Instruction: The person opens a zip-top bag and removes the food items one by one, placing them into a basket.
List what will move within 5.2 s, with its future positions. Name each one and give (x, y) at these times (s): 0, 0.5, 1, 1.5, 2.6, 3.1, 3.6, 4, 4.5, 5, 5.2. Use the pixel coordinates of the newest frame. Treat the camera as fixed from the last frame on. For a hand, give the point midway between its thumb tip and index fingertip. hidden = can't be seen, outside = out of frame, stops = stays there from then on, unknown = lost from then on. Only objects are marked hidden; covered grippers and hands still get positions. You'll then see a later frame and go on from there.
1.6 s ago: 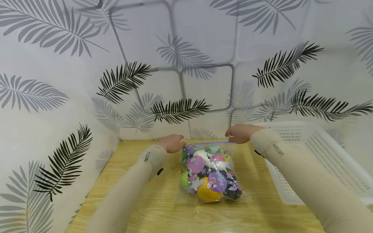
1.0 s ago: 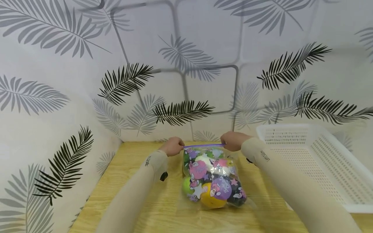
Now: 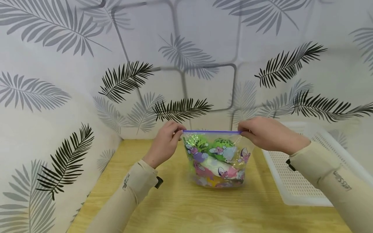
small green black-speckled vegetable: (223, 148) (223, 150) (225, 152) (221, 156) (217, 149) (218, 151) (218, 151) (218, 151) (215, 150) (212, 147) (218, 135)
white radish with green leaves: (214, 166) (215, 168) (216, 169) (216, 170) (211, 169) (212, 173) stops
left hand: (185, 129) (184, 135) (186, 136) (185, 137) (176, 137) (188, 143) (200, 151) (201, 152) stops
right hand: (237, 134) (235, 136) (191, 135) (184, 134) (246, 131) (246, 134) (238, 132) (214, 137) (212, 148) (211, 146) (214, 132)

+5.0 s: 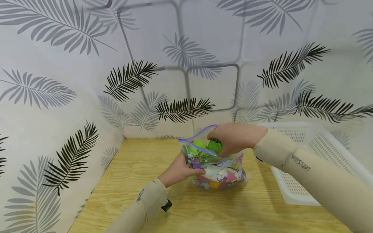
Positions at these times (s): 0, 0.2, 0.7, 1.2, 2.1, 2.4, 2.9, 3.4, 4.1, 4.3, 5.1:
small green black-speckled vegetable: (216, 146) (221, 133) (281, 130) (292, 160) (290, 164) stops
large green black-speckled vegetable: (199, 150) (199, 150) (199, 150) (199, 150) (199, 149) (198, 151) (213, 136) (273, 132) (301, 183) stops
right hand: (214, 145) (217, 131) (271, 127) (280, 152) (197, 147) (197, 148) (212, 133) (267, 129) (292, 176) (291, 175) (218, 139)

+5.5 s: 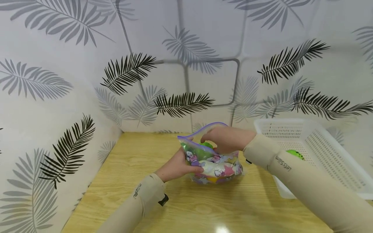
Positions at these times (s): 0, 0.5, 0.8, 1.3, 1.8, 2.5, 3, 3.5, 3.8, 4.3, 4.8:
green toy cabbage: (205, 149) (204, 152) (204, 151) (227, 125) (280, 133) (285, 165) (285, 159) stops
left hand: (200, 150) (201, 153) (202, 154) (200, 150) (200, 150) (202, 152) (203, 152) (201, 153) (201, 153) (205, 156) (206, 157)
right hand: (206, 145) (203, 148) (203, 145) (227, 125) (272, 132) (275, 156) (230, 138) (217, 146) (216, 147) (220, 149) (219, 152)

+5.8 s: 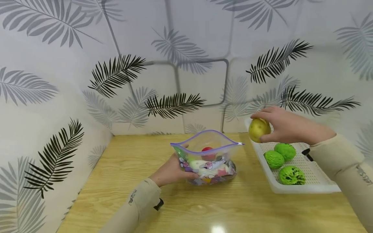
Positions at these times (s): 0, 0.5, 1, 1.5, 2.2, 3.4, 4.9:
yellow toy fruit: (259, 130) (279, 166) (278, 173) stops
red toy apple: (208, 153) (208, 153) (208, 153) (208, 153) (207, 155) (249, 130) hidden
right hand: (250, 129) (270, 160) (254, 149) (208, 144) (204, 152) (246, 131) (225, 139)

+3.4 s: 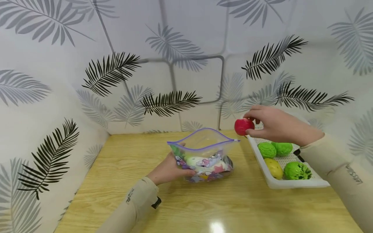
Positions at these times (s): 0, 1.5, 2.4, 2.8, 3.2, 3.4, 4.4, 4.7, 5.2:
patterned zip-top bag: (202, 157) (202, 157) (200, 165) (201, 165) (200, 162) (201, 160) stops
red toy apple: (244, 127) hidden (285, 159) stops
white radish with green leaves: (200, 162) (200, 162) (194, 162) (197, 156) (204, 143) (213, 130) (262, 137) (261, 141) (261, 141)
right hand: (242, 128) (221, 136) (194, 157) (195, 152) (201, 135) (211, 121) (256, 124) (253, 126) (253, 135)

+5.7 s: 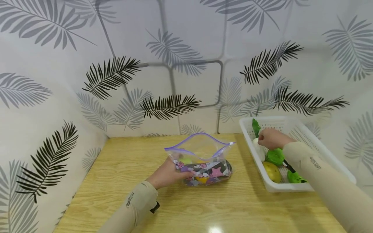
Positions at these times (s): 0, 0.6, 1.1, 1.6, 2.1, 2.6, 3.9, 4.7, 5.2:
patterned zip-top bag: (200, 161) (200, 162) (198, 167) (198, 168) (200, 164) (199, 161) (199, 161) (197, 168) (197, 168)
dark toy eggplant: (206, 169) (206, 169) (199, 167) (196, 159) (206, 136) (259, 123) (267, 155) stops
right hand: (254, 141) (211, 136) (199, 161) (197, 158) (204, 130) (256, 115) (259, 136) (194, 155) (191, 161)

